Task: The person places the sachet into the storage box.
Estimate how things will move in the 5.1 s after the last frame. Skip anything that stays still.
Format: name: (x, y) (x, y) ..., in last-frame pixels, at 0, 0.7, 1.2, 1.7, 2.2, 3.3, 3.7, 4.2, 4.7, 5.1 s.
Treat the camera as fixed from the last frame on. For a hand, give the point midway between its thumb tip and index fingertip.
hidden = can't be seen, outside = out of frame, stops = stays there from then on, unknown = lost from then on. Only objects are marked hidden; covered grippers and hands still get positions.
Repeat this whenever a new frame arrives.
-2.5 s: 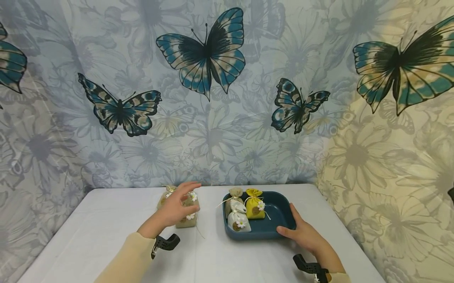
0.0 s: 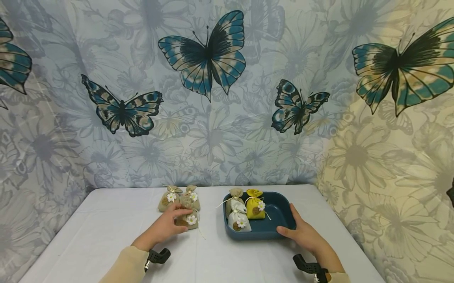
beige sachet with white flower: (188, 219) (189, 223) (190, 226) (193, 228) (196, 228) (205, 220) (208, 213) (222, 204) (240, 200) (257, 203)
left hand: (197, 220) (197, 223) (199, 225) (201, 226) (204, 225) (213, 218) (216, 213) (229, 203) (249, 199) (266, 202)

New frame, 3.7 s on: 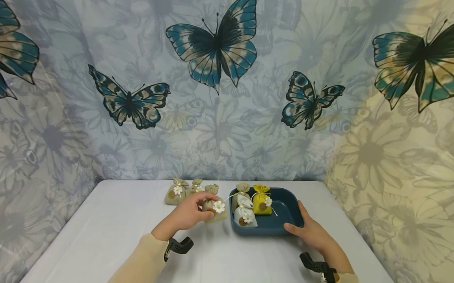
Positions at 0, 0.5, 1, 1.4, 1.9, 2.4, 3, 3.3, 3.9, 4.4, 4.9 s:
beige sachet with white flower: (215, 209) (228, 201) (248, 198) (265, 201) (279, 209) (279, 214) (276, 216) (276, 217) (271, 216) (267, 217) (266, 217)
left hand: (222, 208) (236, 199) (256, 196) (274, 199) (289, 209) (288, 214) (285, 218) (283, 219) (277, 218) (273, 217) (270, 205)

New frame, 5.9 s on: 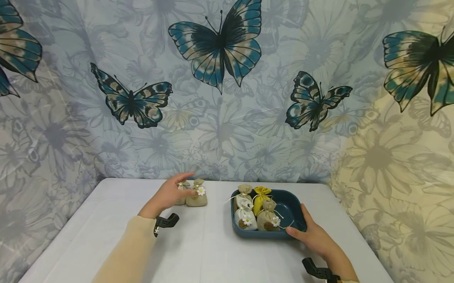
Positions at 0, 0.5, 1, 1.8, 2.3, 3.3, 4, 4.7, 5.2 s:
beige sachet with white flower: (180, 193) (180, 193) (176, 198) (177, 201) (178, 205) (187, 200) (219, 190) (261, 191) (277, 197)
left hand: (201, 183) (180, 190) (182, 198) (184, 204) (182, 206) (190, 200) (221, 190) (264, 190) (281, 195)

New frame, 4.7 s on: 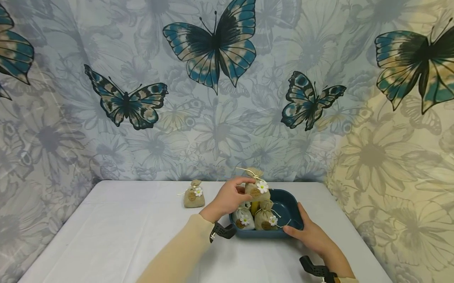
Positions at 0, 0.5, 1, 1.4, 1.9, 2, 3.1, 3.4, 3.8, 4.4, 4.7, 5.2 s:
beige sachet with white flower: (258, 190) (274, 196) (282, 199) (283, 201) (281, 207) stops
left hand: (261, 189) (278, 195) (287, 198) (288, 200) (286, 199) (285, 200) (263, 184) (241, 178) (214, 173) (197, 185) (198, 194) (200, 202)

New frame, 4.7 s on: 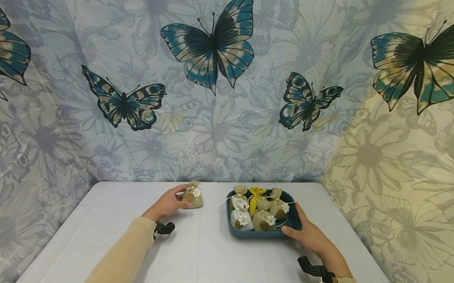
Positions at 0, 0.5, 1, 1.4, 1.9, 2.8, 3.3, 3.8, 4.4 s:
beige sachet with white flower: (192, 198) (193, 200) (194, 203) (194, 205) (195, 204) (201, 200) (211, 196) (228, 195) (250, 200)
left hand: (196, 195) (199, 203) (200, 204) (200, 206) (201, 205) (206, 201) (214, 195) (229, 193) (252, 199)

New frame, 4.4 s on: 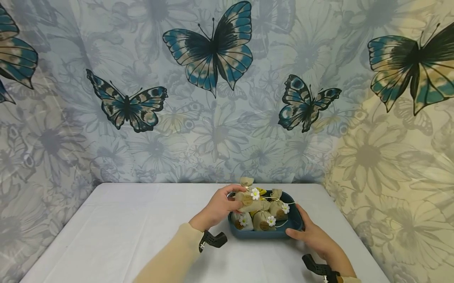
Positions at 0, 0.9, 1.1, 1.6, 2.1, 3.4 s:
beige sachet with white flower: (250, 200) (280, 213) (282, 214) (283, 214) (286, 221) (283, 221)
left hand: (252, 199) (285, 212) (287, 214) (288, 215) (287, 218) (208, 207)

